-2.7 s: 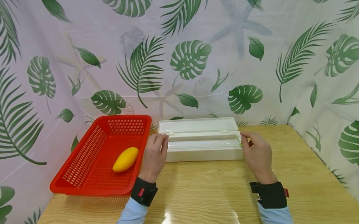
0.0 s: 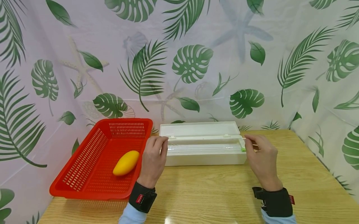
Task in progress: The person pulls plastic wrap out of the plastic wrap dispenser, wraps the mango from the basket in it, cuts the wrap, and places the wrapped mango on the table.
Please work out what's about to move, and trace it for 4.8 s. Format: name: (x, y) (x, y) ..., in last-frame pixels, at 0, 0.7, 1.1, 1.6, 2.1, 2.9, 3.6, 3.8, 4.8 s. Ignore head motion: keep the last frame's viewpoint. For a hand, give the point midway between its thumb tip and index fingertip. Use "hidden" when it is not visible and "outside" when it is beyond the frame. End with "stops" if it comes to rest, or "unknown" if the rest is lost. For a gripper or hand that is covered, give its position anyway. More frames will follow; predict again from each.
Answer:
right hand: (246, 135) (247, 135) (247, 134) (248, 134) (248, 134) (250, 134) (251, 133) (252, 133) (254, 133)

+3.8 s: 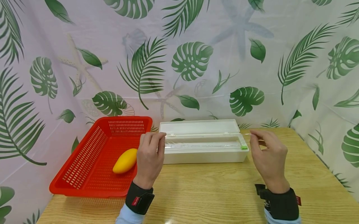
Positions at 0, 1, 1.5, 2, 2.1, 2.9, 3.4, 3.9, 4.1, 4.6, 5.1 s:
clear plastic wrap: (206, 141) (206, 141) (206, 141) (207, 141) (207, 141) (206, 147) (205, 153) (205, 165) (207, 170) (207, 175) (207, 177)
left hand: (172, 134) (171, 135) (171, 135) (171, 135) (171, 136) (171, 147) (171, 160) (173, 183) (172, 188) (178, 194) (177, 198)
right hand: (252, 131) (254, 131) (254, 130) (255, 132) (255, 132) (255, 144) (253, 152) (251, 176) (251, 185) (248, 197) (247, 199)

